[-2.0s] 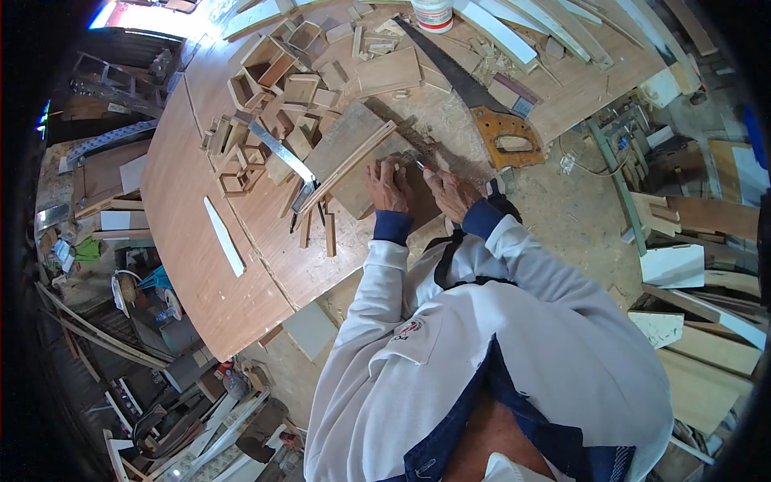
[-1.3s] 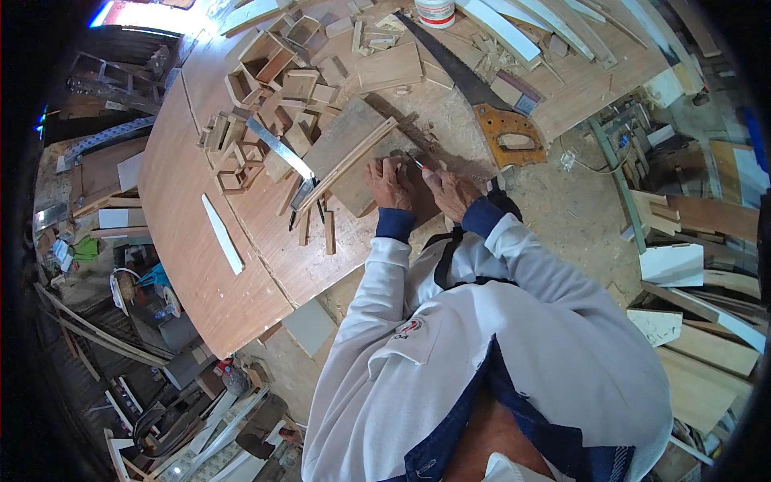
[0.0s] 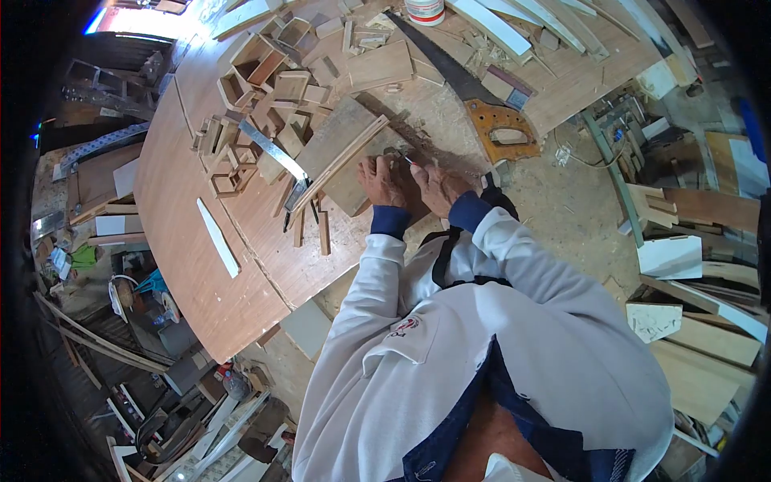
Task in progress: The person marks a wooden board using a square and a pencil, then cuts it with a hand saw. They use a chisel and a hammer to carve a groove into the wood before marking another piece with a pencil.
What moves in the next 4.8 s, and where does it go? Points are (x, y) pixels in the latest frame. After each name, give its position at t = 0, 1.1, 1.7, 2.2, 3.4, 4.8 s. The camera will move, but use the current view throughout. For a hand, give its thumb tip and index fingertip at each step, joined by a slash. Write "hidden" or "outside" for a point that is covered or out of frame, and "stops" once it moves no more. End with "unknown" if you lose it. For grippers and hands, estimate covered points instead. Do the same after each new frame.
red utility knife: (416, 166) (422, 167) (415, 167) (413, 168) (433, 132) hidden
short wooden block: (392, 158) (393, 156) hidden hidden (387, 165) (378, 121)
left hand: (398, 162)/(394, 159) (391, 166)/(389, 154) (393, 160)/(388, 155) (394, 161)/(388, 157) (391, 170)/(375, 163) (370, 128)/(366, 118)
right hand: (416, 171)/(422, 173) (424, 185)/(420, 166) (420, 186)/(412, 163) (420, 183)/(414, 165) (436, 139)/(446, 127) (395, 120)/(394, 113)

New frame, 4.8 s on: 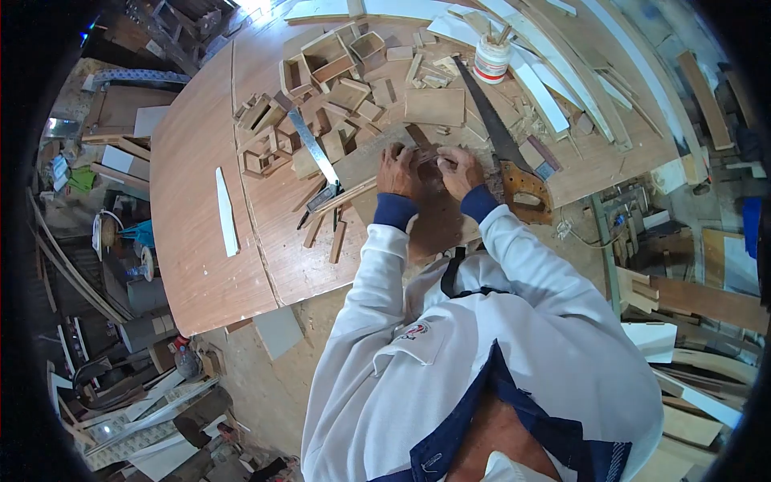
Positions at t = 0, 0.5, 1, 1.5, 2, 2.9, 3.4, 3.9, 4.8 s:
dark marking pencil: (335, 218) (335, 218) (335, 218) (335, 218) (335, 218) (335, 218) (328, 232) (353, 152) (359, 148)
left hand: (416, 160)/(415, 149) (422, 165)/(419, 158) (426, 165)/(423, 153) (400, 174)/(389, 150) (404, 178)/(393, 153) (431, 188)/(419, 165) (429, 184)/(417, 163) (442, 194)/(431, 170) (430, 191)/(424, 173)
right hand: (437, 159)/(438, 153) (435, 164)/(434, 159) (433, 161)/(432, 159) (423, 159)/(432, 162) (424, 157)/(430, 158) (337, 224)/(329, 210) (329, 225)/(333, 220) (348, 159)/(347, 143) (363, 158)/(361, 144)

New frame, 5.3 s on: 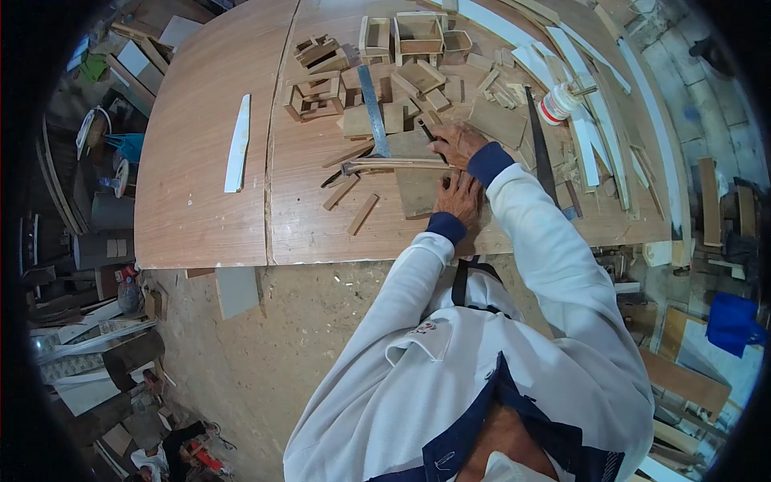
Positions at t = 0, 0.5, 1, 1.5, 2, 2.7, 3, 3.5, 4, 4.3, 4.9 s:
dark marking pencil: (430, 136) (455, 143) (456, 141) (444, 154) (445, 151) (484, 157) (493, 154) (465, 170) (478, 165) stops
short wooden block: hidden hidden hidden hidden hidden hidden (472, 153) (450, 166) stops
left hand: (475, 198)/(475, 178) (475, 196)/(476, 176) (476, 196)/(476, 176) (474, 200)/(472, 183) (475, 199)/(472, 183) (478, 195)/(478, 170) (474, 199)/(476, 176) (435, 175)/(427, 151) (445, 184)/(447, 159) (446, 186)/(446, 155) (447, 185)/(446, 152)
right hand: (433, 151)/(429, 137) (459, 145)/(464, 145) (448, 147)/(461, 144) (439, 160)/(443, 149) (438, 157)/(443, 144) (487, 172)/(485, 157) (485, 167)/(487, 154) (450, 183)/(461, 176) (471, 174)/(481, 163) stops

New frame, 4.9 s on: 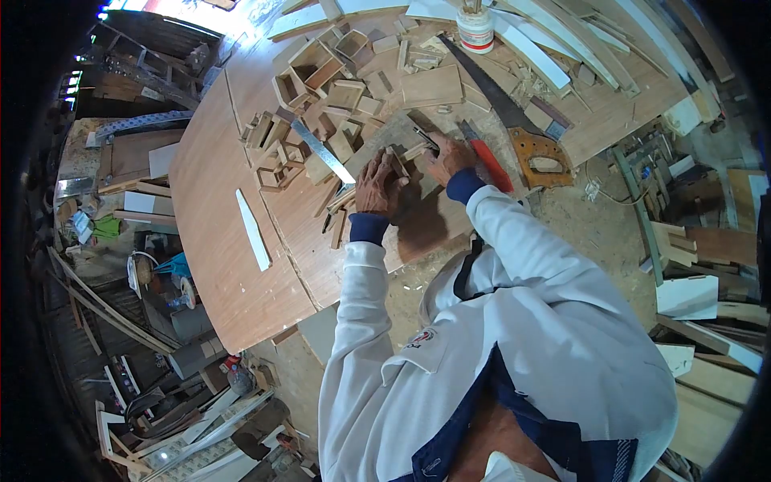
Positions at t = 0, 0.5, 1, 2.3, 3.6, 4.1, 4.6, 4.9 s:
dark marking pencil: (426, 140) (429, 138) (432, 149) (428, 149) hidden (376, 211) stops
long narrow wooden strips: (379, 175) (380, 172) (386, 169) (389, 163) (397, 156) stops
short wooden block: (398, 165) (397, 164) (396, 164) (398, 164) (382, 219) hidden hidden hidden
thin wooden slat: hidden hidden hidden hidden (410, 212) (434, 193) (455, 191) (464, 188)
left hand: (407, 181)/(389, 152) (402, 182)/(391, 153) (405, 181)/(391, 153) (403, 182)/(392, 152) (382, 229)/(361, 213) (391, 197)/(371, 195) (424, 191)/(393, 184) (427, 189)/(398, 181)
right hand: (424, 150)/(430, 136) (426, 147)/(431, 138) (413, 157)/(419, 154) (406, 164)/(410, 160) (418, 193)/(419, 185) (449, 173)/(454, 157) (477, 174)/(484, 158) (498, 171)/(501, 157)

